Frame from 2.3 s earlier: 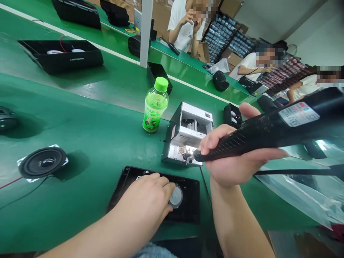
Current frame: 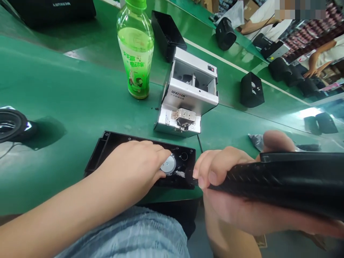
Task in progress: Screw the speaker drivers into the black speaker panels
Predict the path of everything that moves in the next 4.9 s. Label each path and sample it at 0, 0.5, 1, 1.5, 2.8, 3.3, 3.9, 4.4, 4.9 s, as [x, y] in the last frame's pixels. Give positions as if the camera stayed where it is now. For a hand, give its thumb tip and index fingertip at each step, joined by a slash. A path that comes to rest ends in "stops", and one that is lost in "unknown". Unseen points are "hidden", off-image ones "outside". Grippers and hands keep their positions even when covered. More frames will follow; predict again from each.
black electric screwdriver: [279, 183] [263, 183] [266, 219] [285, 238] hidden hidden hidden [195, 119] [188, 112]
left hand: [159, 170]/[165, 162] [160, 172]/[167, 162] [161, 172]/[167, 161] [157, 172]/[165, 162] [157, 192]/[166, 181] [159, 193]/[166, 181] [161, 194]/[169, 179] [160, 192]/[169, 178] [159, 189]/[167, 177]

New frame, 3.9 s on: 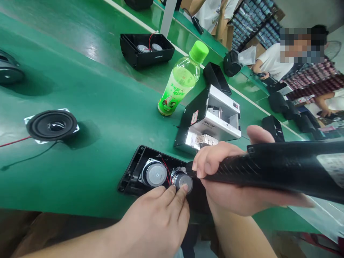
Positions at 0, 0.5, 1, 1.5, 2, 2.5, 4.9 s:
black electric screwdriver: [274, 168] [265, 170] [263, 165] outside [336, 153] [291, 244] hidden
left hand: [182, 213]/[187, 198] [182, 211]/[187, 197] [181, 208]/[186, 196] [177, 209]/[185, 200] [182, 223]/[189, 207] [189, 240]/[194, 217] unknown

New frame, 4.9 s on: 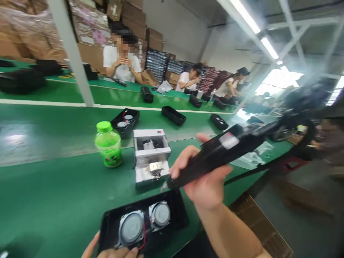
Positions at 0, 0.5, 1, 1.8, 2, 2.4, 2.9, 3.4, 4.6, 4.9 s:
black electric screwdriver: [212, 156] [174, 140] [190, 156] [184, 164] [180, 165] [171, 166] [168, 166] [163, 175] [197, 151] [177, 141]
right hand: [228, 172]/[197, 140] [186, 142]/[163, 137] [207, 149]/[178, 137] [195, 162]/[170, 158] unknown

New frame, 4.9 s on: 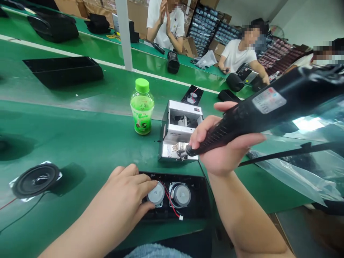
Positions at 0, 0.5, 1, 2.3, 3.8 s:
black electric screwdriver: [250, 116] [234, 138] [251, 116] [229, 126] [206, 213]
left hand: [151, 202]/[158, 190] [151, 202]/[158, 186] [152, 201]/[159, 186] [151, 202]/[157, 190] [155, 206]/[150, 200]
right hand: [275, 131]/[217, 107] [275, 141]/[216, 113] [273, 118]/[224, 105] [265, 129]/[217, 100] [268, 252]/[197, 175]

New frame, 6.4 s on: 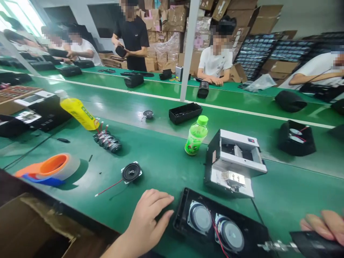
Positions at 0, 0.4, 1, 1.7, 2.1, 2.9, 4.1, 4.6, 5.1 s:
black electric screwdriver: hidden outside outside outside outside outside outside [303, 216] [241, 229]
black speaker panel with two drivers: [219, 229] [219, 229] [219, 229] [219, 229] [219, 229] [214, 225] [218, 225] stops
left hand: [168, 207]/[175, 201] [172, 197]/[177, 195] [205, 165]/[202, 160] [202, 164]/[198, 158] [209, 140]/[206, 140] [185, 232]/[192, 192] [199, 238]/[197, 194] [188, 203]/[198, 194] [197, 245]/[193, 185]

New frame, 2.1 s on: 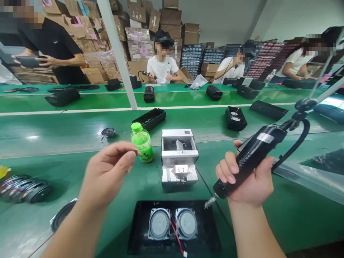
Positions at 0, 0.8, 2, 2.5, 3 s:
black electric screwdriver: [250, 159] [256, 160] [216, 163] [182, 198] [144, 236]
black speaker panel with two drivers: [174, 226] [176, 226] [178, 224] [179, 222] [183, 219]
left hand: [137, 150]/[140, 149] [151, 251]/[148, 205] [156, 253]/[150, 205] [141, 221]/[152, 204] outside/[148, 197]
right hand: [277, 155]/[238, 142] [293, 164]/[242, 142] [240, 159]/[199, 141] unknown

